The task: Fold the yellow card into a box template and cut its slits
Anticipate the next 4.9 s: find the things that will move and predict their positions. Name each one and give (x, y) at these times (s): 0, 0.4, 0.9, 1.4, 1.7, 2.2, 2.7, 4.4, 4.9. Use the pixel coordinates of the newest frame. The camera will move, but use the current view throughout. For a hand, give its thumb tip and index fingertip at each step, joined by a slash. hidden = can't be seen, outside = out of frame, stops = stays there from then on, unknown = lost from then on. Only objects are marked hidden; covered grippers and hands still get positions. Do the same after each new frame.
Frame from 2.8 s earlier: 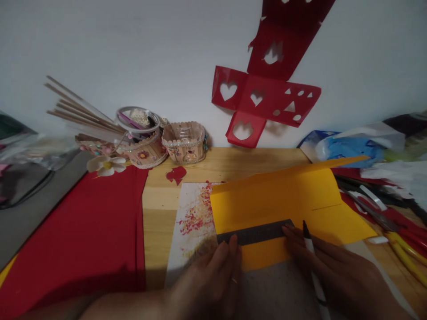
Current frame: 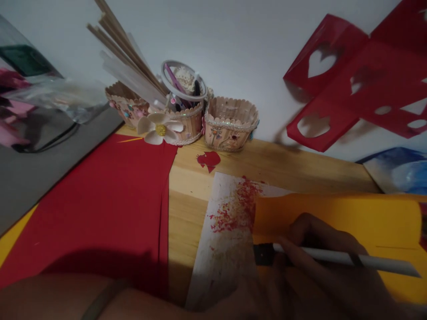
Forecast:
white pen: (340, 258) (332, 257) (327, 255) (350, 258) (388, 267) outside outside hidden outside
right hand: (277, 239)/(295, 256) (273, 238)/(290, 254) (273, 237)/(287, 252) (292, 240)/(309, 254) (317, 240)/(336, 256) (356, 242)/(383, 266) (367, 245)/(390, 264) unknown

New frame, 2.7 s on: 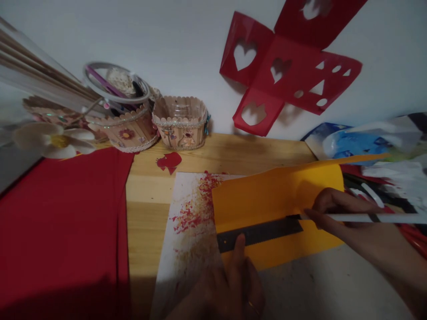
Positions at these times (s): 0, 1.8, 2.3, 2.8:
white pen: (359, 218) hidden outside outside
small white pen cap: (376, 237) (376, 237) (377, 239) (352, 303)

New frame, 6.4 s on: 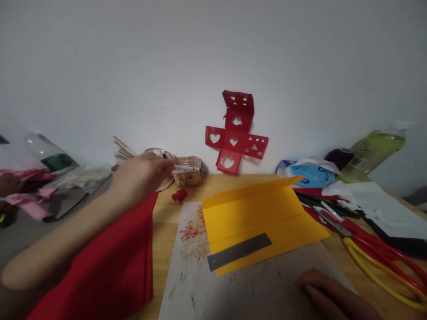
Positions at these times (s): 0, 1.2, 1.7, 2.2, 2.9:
yellow folded card: (257, 220) (257, 220) (259, 225) (225, 195) (229, 218)
metal ruler: (240, 251) (240, 251) (240, 257) (276, 254) hidden
white pen: (179, 166) (196, 193) (199, 196) hidden hidden
left hand: (169, 169)/(172, 168) (195, 217)/(203, 203) (217, 219)/(206, 226) (184, 192)/(183, 194) unknown

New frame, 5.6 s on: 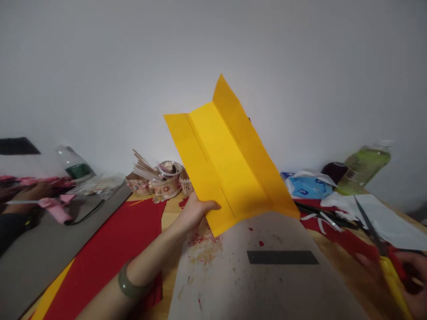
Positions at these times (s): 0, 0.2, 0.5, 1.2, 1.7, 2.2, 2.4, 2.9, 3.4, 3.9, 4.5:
yellow folded card: (223, 160) (216, 148) (206, 135) (212, 133) (220, 145) (220, 149) stops
red and yellow handled scissors: hidden (322, 261) (270, 232) (257, 219) (256, 217) (258, 217) stops
left hand: (222, 206)/(220, 186) (222, 192)/(218, 174) (212, 178)/(209, 160) (211, 178)/(210, 168) (216, 181)/(215, 170) (218, 183)/(214, 170) (219, 182)/(215, 169) (220, 183)/(216, 170) stops

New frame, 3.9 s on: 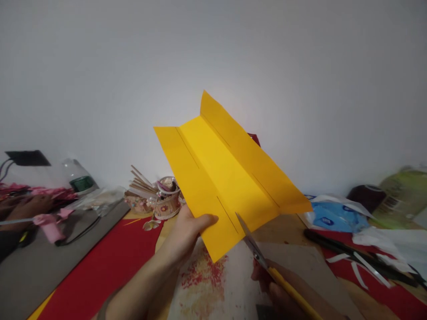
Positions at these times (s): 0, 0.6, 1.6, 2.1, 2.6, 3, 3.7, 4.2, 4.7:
right hand: (286, 281)/(261, 284) (279, 277)/(260, 284) unknown

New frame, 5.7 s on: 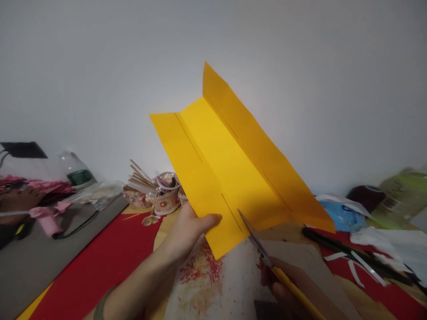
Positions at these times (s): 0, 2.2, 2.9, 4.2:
yellow folded card: (230, 165) (228, 162) (228, 164) (207, 172)
left hand: (223, 216)/(222, 198) (224, 214)/(223, 196) (225, 214)/(222, 196) (228, 217)/(224, 232)

